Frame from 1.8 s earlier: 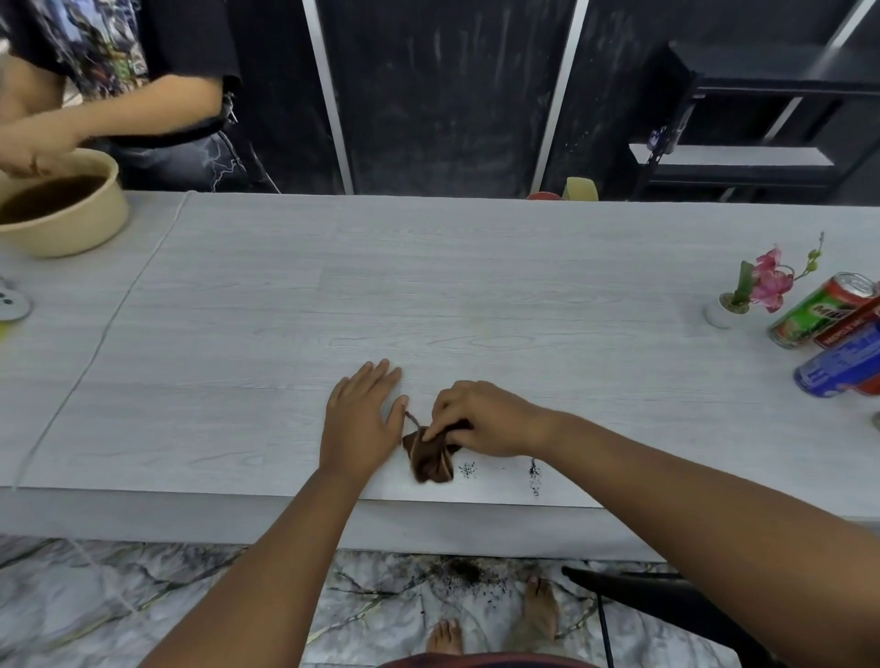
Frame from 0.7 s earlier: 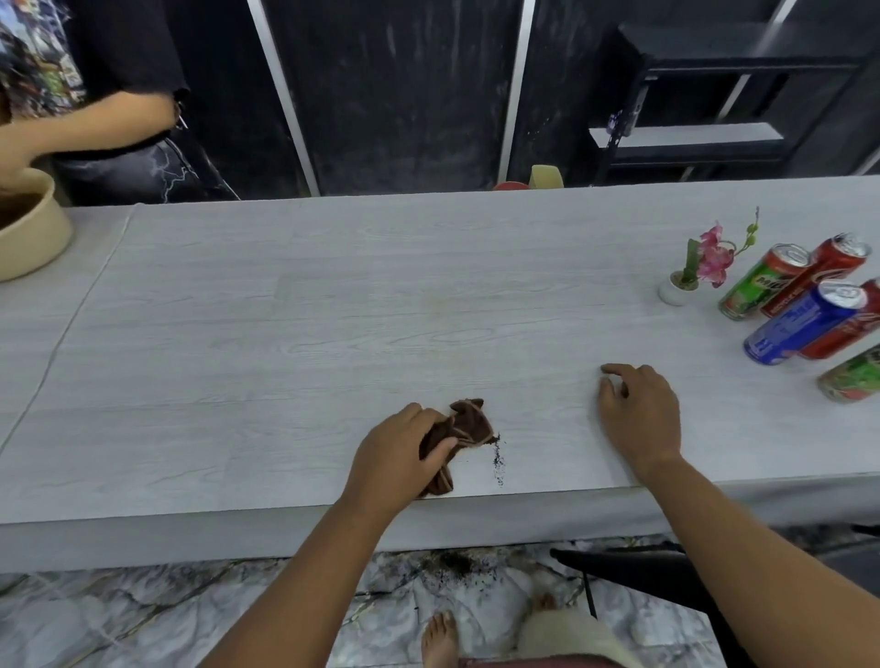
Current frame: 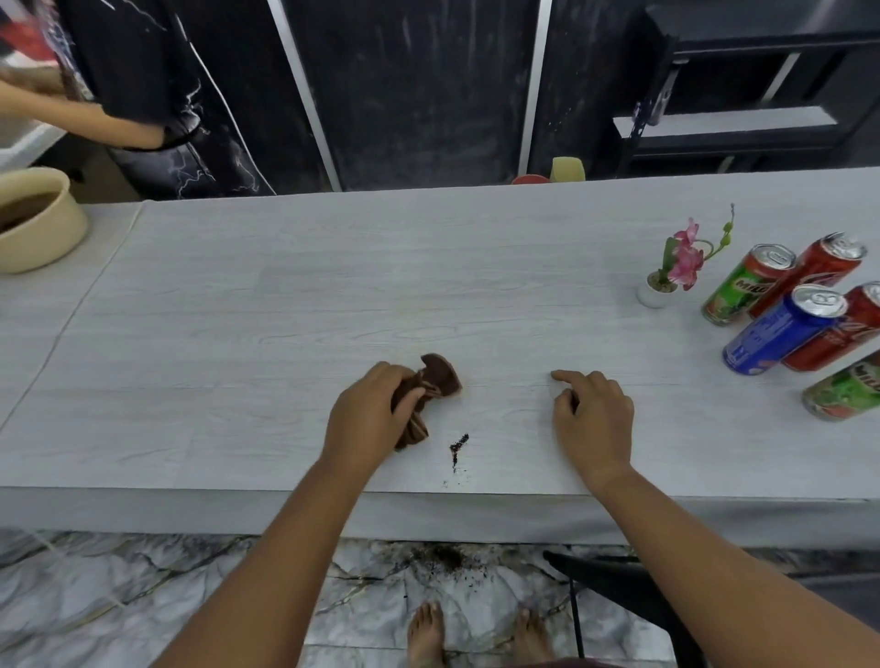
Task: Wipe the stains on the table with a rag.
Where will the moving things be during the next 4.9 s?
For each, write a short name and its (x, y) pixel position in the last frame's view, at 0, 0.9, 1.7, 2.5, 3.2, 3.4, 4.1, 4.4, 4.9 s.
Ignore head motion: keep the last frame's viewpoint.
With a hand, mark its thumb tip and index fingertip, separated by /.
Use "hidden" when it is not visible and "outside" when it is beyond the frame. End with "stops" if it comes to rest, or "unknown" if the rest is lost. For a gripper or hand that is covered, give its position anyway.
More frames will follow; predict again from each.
brown rag: (424, 391) (465, 480) (460, 479) (450, 435) (450, 455) (450, 455) (519, 388) (519, 388) (547, 431)
left hand: (415, 391)/(409, 380) (458, 478)/(461, 461) (453, 471)/(455, 455) (441, 425)/(441, 409) (448, 417)/(441, 387) (379, 395)/(374, 375) (356, 413)/(355, 393) stops
right hand: (573, 396)/(558, 379) (574, 398)/(560, 381) (540, 400)/(553, 386) (541, 401)/(554, 386) (537, 402)/(537, 384) (471, 434)/(459, 407) (534, 388)/(533, 369) (533, 403)/(532, 387) (568, 432)/(569, 416)

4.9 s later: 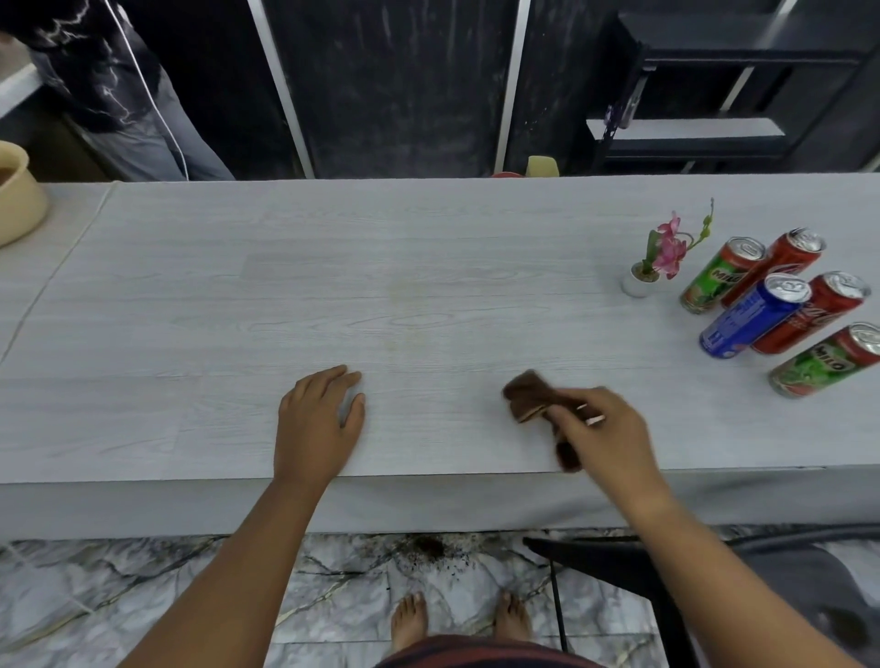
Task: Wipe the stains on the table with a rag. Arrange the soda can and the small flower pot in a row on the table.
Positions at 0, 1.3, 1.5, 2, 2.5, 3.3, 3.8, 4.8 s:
brown rag: (547, 409) (480, 418) (478, 419) (536, 438) (738, 562) outside outside outside
left hand: (355, 398)/(352, 377) (456, 435)/(445, 388) (457, 437)/(448, 392) (523, 450)/(514, 438) (739, 557)/(715, 540) outside (855, 662)/(869, 636) (765, 357)/(727, 307)
right hand: (566, 410)/(567, 395) (502, 447)/(521, 393) (499, 446)/(512, 405) (573, 456)/(568, 462) (808, 610)/(795, 599) outside outside (787, 366)/(846, 359)

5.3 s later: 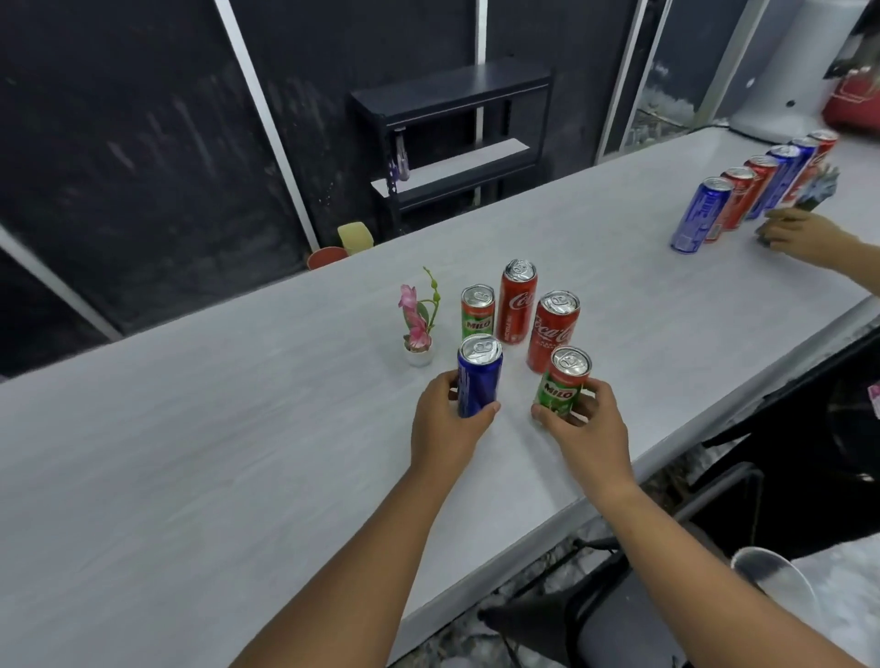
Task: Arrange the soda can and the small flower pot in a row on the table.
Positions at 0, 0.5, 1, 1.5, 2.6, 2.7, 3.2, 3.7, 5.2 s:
blue Pepsi can: (478, 376) (293, 453) (142, 521) stops
green Milo can: (561, 383) (386, 431) (233, 476) (227, 478) (220, 482) stops
red Coca-Cola can: (553, 331) (553, 331) (553, 331) (553, 331) (553, 331) (553, 331) (553, 331) (547, 330) (286, 445)
left hand: (498, 403)/(461, 373) (319, 479)/(286, 458) (186, 549)/(132, 517) (180, 553)/(136, 530) (262, 620)/(221, 581) (299, 621)/(255, 574) (384, 588)/(329, 533) (386, 583)/(332, 527) (202, 660)/(183, 628)
right hand: (533, 410)/(570, 383) (365, 472)/(388, 426) (227, 523)/(245, 468) (232, 527)/(244, 472) (364, 513)/(376, 464) (389, 502)/(401, 455) (524, 356)/(574, 326) (517, 359)/(542, 337) (282, 490)/(303, 436)

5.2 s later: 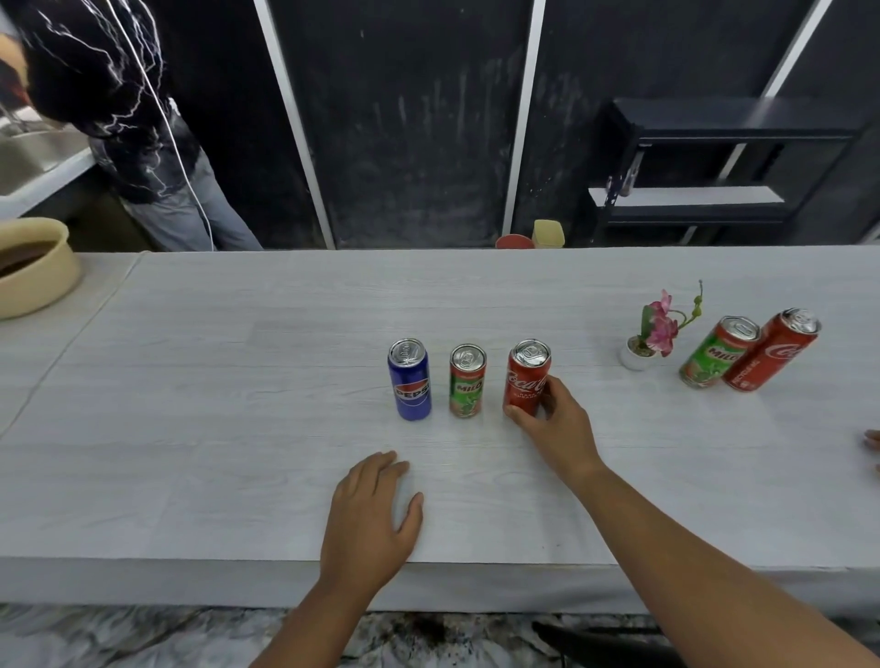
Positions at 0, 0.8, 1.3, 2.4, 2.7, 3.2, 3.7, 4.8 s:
green Milo can: (718, 351) (718, 351) (719, 351) (563, 438) (447, 437) (351, 393) (359, 384) (359, 381)
red Coca-Cola can: (771, 350) (771, 350) (775, 345) (636, 398) (598, 384) (584, 378) stops
left hand: (415, 497)/(405, 468) (639, 470)/(635, 439) (721, 386)/(692, 344) (575, 469)/(551, 429) (459, 465)/(433, 431) (374, 417)/(344, 395) (376, 414)/(351, 392) (469, 509)/(452, 456)
right hand: (505, 411)/(529, 378) (707, 431)/(735, 409) (751, 370)/(798, 355) (610, 432)/(634, 405) (575, 414)/(597, 387) (563, 412)/(585, 382) (556, 413)/(586, 385) (614, 443)/(636, 420)

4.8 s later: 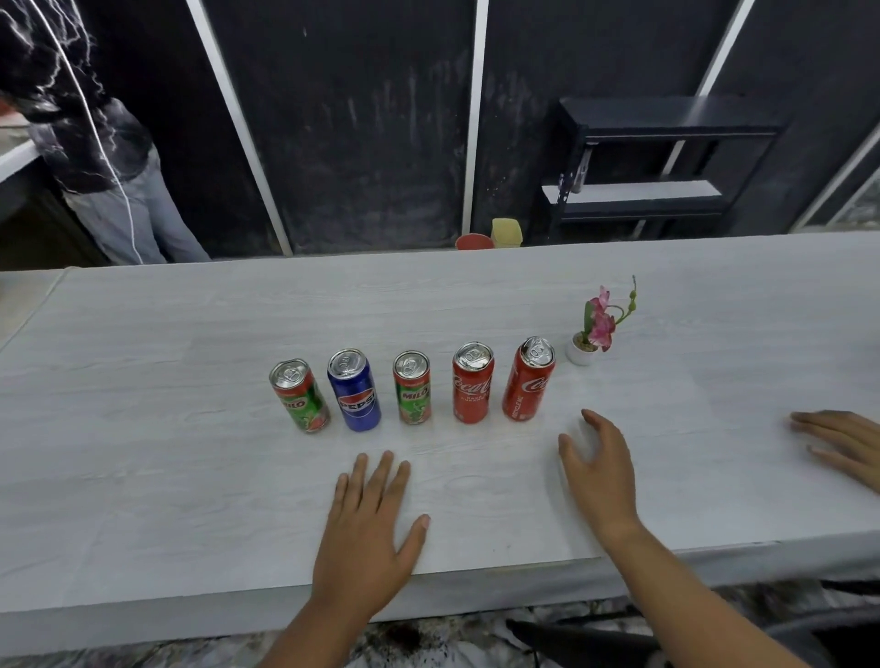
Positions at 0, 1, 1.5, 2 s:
small pot with pink flower: (590, 336) (612, 389) (528, 458) (429, 465)
left hand: (423, 517)/(405, 464) (424, 511)/(406, 461) (372, 524)/(357, 482) (357, 530)/(343, 485)
right hand: (564, 438)/(585, 414) (591, 404)/(606, 399) (504, 482)/(520, 469) (413, 488)/(435, 471)

